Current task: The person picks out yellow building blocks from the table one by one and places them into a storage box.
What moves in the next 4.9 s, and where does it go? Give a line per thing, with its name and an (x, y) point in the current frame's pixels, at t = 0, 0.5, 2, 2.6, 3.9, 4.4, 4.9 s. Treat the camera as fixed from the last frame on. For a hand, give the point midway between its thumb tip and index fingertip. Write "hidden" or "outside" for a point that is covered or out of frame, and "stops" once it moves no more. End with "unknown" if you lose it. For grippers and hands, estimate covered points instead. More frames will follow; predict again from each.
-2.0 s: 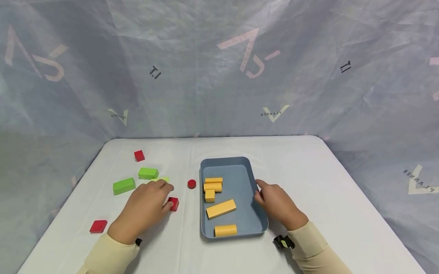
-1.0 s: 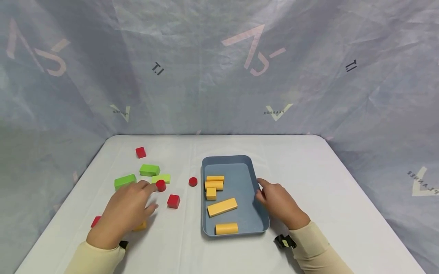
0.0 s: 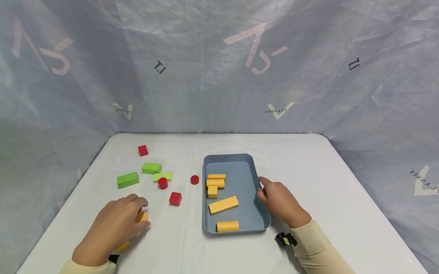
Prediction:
yellow cube block: (142, 219) (143, 219) (150, 195) (170, 188) (203, 195) (213, 200) (217, 204)
left hand: (147, 219) (147, 223) (150, 195) (169, 189) (203, 194) (213, 193) (221, 198)

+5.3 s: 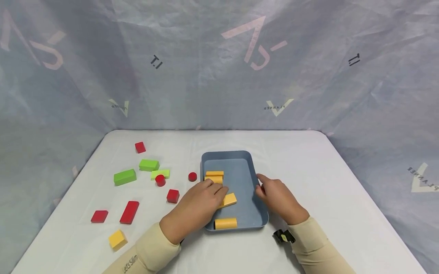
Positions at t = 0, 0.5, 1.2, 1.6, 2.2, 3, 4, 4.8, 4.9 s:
yellow cube block: (219, 205) (224, 209) (224, 214) (225, 215) (224, 215) (223, 215) stops
left hand: (224, 195) (226, 204) (224, 211) (224, 212) (225, 213) (224, 214) (214, 211) (207, 208) (204, 208)

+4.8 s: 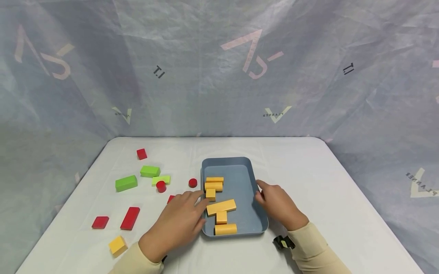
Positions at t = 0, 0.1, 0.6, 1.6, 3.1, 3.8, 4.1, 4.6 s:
left hand: (207, 213) (204, 213) (189, 217) (171, 220) (145, 237) (143, 241) stops

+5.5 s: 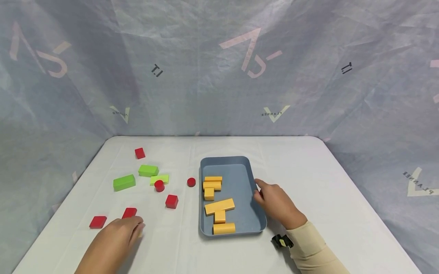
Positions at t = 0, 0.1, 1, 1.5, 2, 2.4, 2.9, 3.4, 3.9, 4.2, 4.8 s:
left hand: (143, 230) (144, 229) (150, 227) (155, 221) (173, 208) (181, 203) (184, 202) (194, 198) (202, 197) (204, 196) (217, 197)

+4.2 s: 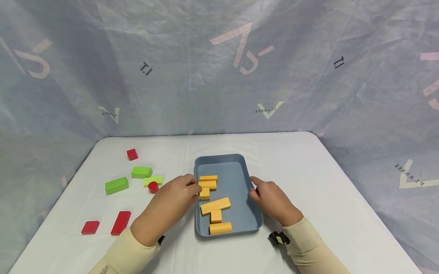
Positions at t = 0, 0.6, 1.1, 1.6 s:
left hand: (200, 197) (213, 197) (216, 199) unknown

